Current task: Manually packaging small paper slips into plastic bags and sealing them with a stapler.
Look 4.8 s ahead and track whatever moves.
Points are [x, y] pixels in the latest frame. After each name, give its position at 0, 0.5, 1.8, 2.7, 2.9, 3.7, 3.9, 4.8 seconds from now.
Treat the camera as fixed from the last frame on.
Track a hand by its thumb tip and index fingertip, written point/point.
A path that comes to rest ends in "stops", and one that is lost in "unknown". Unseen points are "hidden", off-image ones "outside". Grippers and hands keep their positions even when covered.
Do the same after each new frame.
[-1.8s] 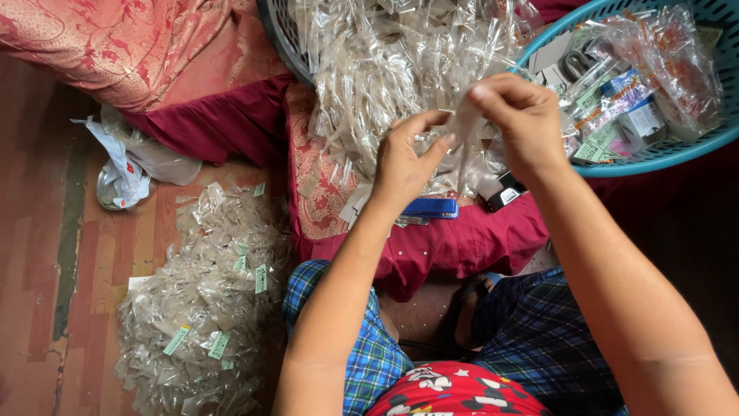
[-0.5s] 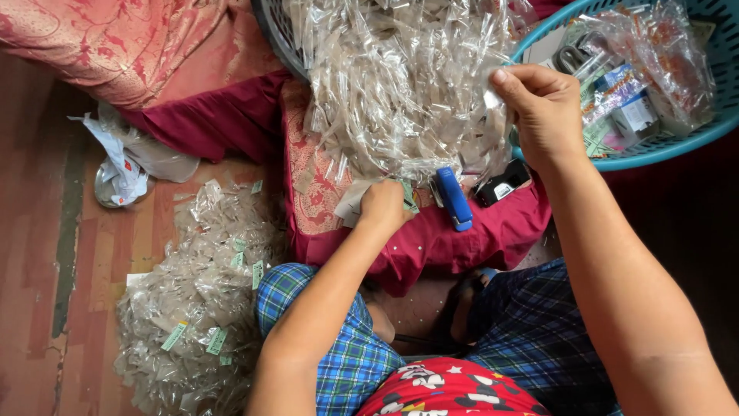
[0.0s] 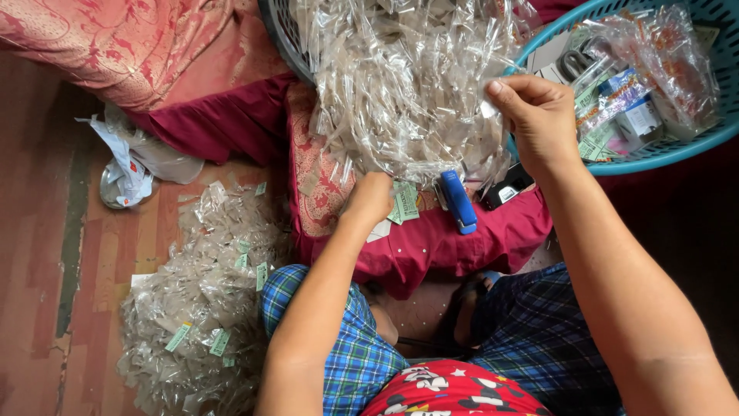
blue stapler: [458, 201] [458, 201] [458, 201] [514, 107] [575, 91] [498, 109] [455, 156] [511, 86]
small white card: hidden [407, 117] [408, 117] [417, 124] [382, 110] [377, 109] [374, 109] [454, 149]
bunch of clear plastic packets: [493, 139] [439, 158] [426, 162] [454, 147] [420, 147] [403, 147] [405, 154] [469, 170]
left hand: [385, 200]/[388, 201] [402, 122]/[409, 125] [418, 132]/[417, 158] [423, 140]/[422, 164] [395, 123]/[398, 156] [387, 120]/[389, 142] [386, 116]/[386, 144] [469, 154]/[460, 162]
right hand: [490, 85]/[489, 88] [427, 121]/[456, 73] [448, 105]/[465, 114] [516, 129]/[492, 91] [575, 113]/[536, 73] [477, 122]/[472, 109] [438, 175]/[426, 156] [514, 77]/[507, 55]

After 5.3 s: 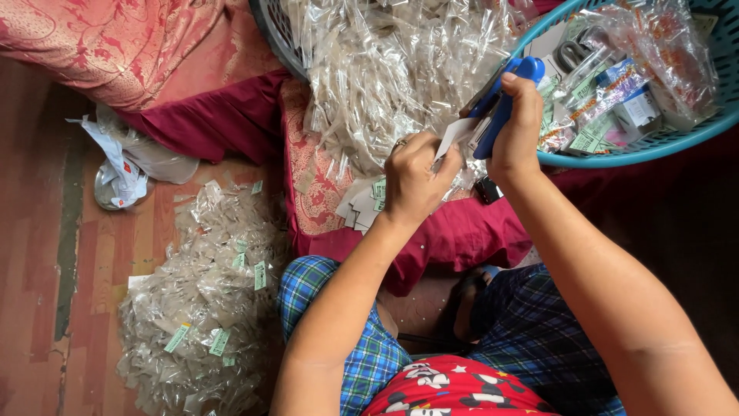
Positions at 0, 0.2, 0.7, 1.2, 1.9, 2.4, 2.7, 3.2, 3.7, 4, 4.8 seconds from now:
blue stapler: [500, 104] [500, 107] [495, 103] [495, 107] [506, 109] [426, 212] [447, 205] [440, 206] [440, 210] [445, 217] [446, 211]
small white card: [457, 136] [459, 139] [449, 142] [454, 143] [356, 110] [240, 111] [313, 139] [349, 146] [353, 138] stops
bunch of clear plastic packets: [469, 171] [467, 173] [454, 187] [461, 188] [401, 151] [286, 148] [325, 178] [353, 189] [331, 181] stops
left hand: [449, 144]/[445, 160] [460, 148]/[457, 154] [459, 147]/[452, 161] [463, 147]/[451, 147] [372, 110]/[373, 107] [245, 102]/[247, 107] [335, 135]/[334, 130] [346, 152]/[337, 123] [408, 148]/[391, 134] [318, 141]/[316, 133] [357, 97]/[357, 95]
right hand: [507, 79]/[487, 98] [515, 77]/[490, 96] [521, 48]/[493, 85] [521, 52]/[506, 92] [487, 108]/[491, 104] [437, 223]/[424, 202] [485, 163]/[482, 159] [476, 233]/[463, 223] [481, 241]/[452, 226] [476, 235]/[464, 220] [466, 114]/[473, 106]

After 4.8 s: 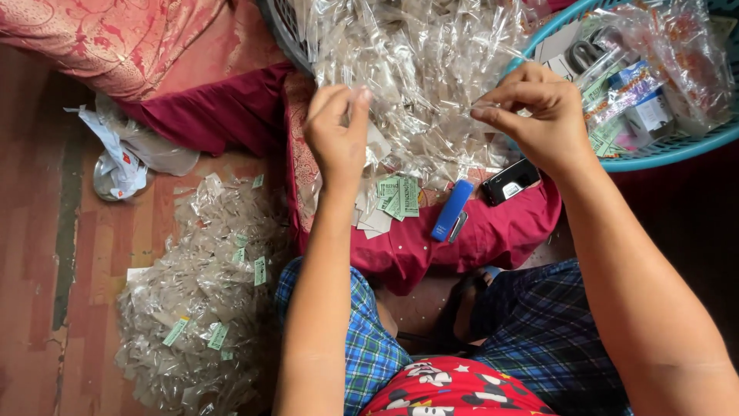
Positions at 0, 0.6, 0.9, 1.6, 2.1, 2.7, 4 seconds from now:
bunch of clear plastic packets: hidden [439, 128] [441, 136] [439, 146] [403, 128] [420, 151] [439, 148]
left hand: [364, 92]/[364, 90] [439, 125]/[440, 117] [448, 132]/[450, 119] [435, 125]/[447, 134] [396, 108]/[407, 112] [413, 143]/[418, 145] [425, 128]/[435, 133]
right hand: [475, 112]/[482, 105] [435, 126]/[482, 61] [443, 113]/[518, 47] [437, 118]/[445, 112] [430, 132]/[434, 131] [478, 88]/[470, 85] [463, 85]/[465, 83]

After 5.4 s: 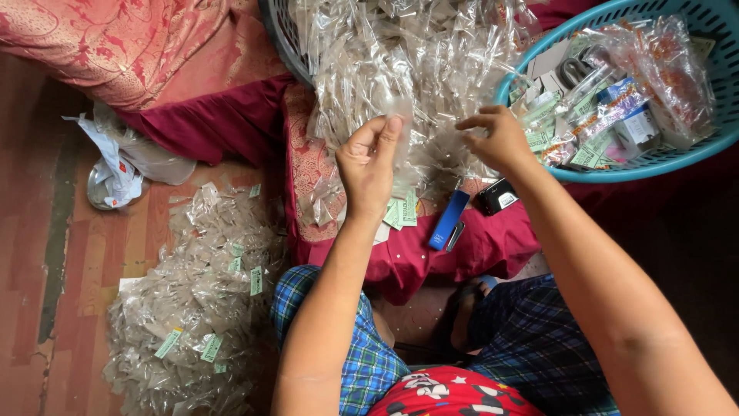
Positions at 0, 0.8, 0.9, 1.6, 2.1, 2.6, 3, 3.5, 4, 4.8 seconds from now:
bunch of clear plastic packets: [403, 144] [443, 144] [449, 140] [432, 150] [438, 154] [417, 136] [418, 145] [461, 158] [468, 180] [448, 161]
left hand: [395, 117]/[407, 124] [441, 137]/[443, 140] [446, 139]/[453, 143] [422, 126]/[432, 127] [425, 125]/[443, 133] [416, 117]/[424, 121] [415, 126]/[420, 129] [463, 153]/[467, 153] [471, 171]/[478, 170] [438, 136]/[446, 133]
right hand: [464, 134]/[461, 125] [463, 111]/[460, 103] [447, 120]/[461, 106] [428, 140]/[440, 98] [437, 124]/[438, 118] [511, 122]/[506, 111] [474, 135]/[465, 123] [497, 91]/[499, 51] [474, 121]/[482, 116] [434, 136]/[438, 125]

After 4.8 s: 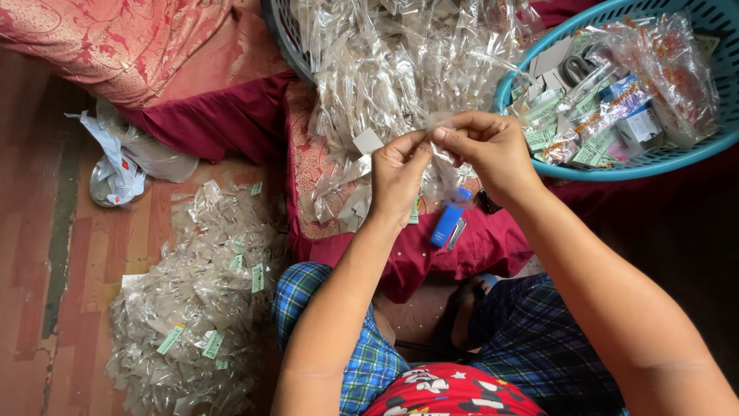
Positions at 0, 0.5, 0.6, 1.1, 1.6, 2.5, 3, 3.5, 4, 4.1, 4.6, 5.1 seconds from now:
blue stapler: [449, 220] [449, 220] [449, 220] [449, 220] [449, 220] [449, 220] [449, 220] [444, 221] [564, 84] [543, 97] [513, 117] [447, 173]
small white card: [368, 142] [368, 142] [369, 145] [369, 151] [389, 113] [439, 126] [378, 108] [366, 112] [475, 152] [481, 155] [479, 157] [320, 108]
bunch of clear plastic packets: [341, 184] [341, 184] [341, 184] [329, 193] [409, 151] [433, 172] [394, 164] [377, 163] [480, 181] [488, 183] [479, 202] [350, 168]
bunch of clear plastic packets: [446, 159] [451, 154] [459, 145] [500, 147] [469, 154] [458, 162] [422, 160] [410, 157] [491, 169] [494, 173] [484, 188] [375, 163]
left hand: [435, 134]/[443, 131] [444, 134]/[450, 138] [411, 120]/[422, 120] [371, 152]/[351, 138] [378, 116]/[375, 111] [431, 144]/[425, 126] [378, 122]/[384, 138] [374, 124]/[378, 138] [468, 165]/[462, 173] [476, 162]/[465, 174] [485, 169]/[447, 191] [326, 126]/[315, 145]
right hand: [432, 134]/[436, 123] [444, 117]/[445, 108] [462, 105]/[457, 102] [494, 85]/[493, 82] [457, 102]/[462, 91] [436, 133]/[440, 123] [449, 163]/[453, 144] [458, 226]/[451, 206] [581, 62]/[542, 33] [540, 72]/[509, 63] [539, 69]/[530, 115] [436, 198]/[447, 168]

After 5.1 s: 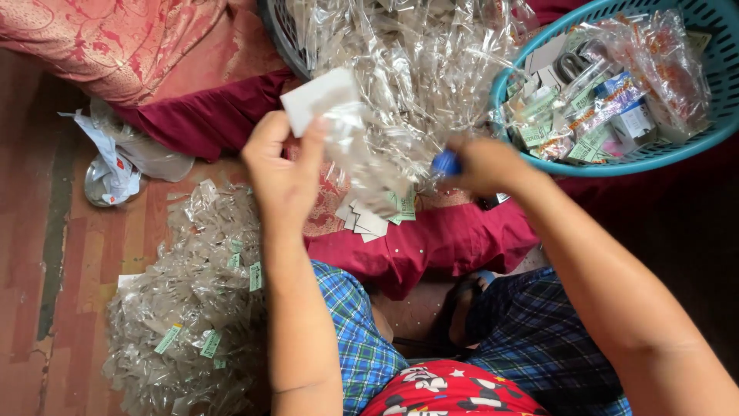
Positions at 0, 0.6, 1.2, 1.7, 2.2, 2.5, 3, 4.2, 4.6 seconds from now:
blue stapler: [447, 164] [452, 202] stops
bunch of clear plastic packets: hidden hidden hidden [409, 43] [402, 54] [431, 90] [439, 111] [439, 134] [444, 134]
left hand: [326, 118]/[315, 137] [424, 165]/[424, 160] [363, 120]/[369, 113] [417, 56]/[421, 79] [410, 79]/[416, 82] [432, 125]/[440, 133] [452, 140]/[450, 141] [458, 138]/[447, 127] [428, 135]/[443, 159]
right hand: [435, 193]/[446, 163] [491, 145]/[492, 143] [426, 125]/[425, 107] [443, 107]/[446, 65] [404, 152]/[393, 122] [448, 89]/[447, 78] [442, 105]/[445, 104] [436, 110]/[437, 113] [446, 102]/[440, 107]

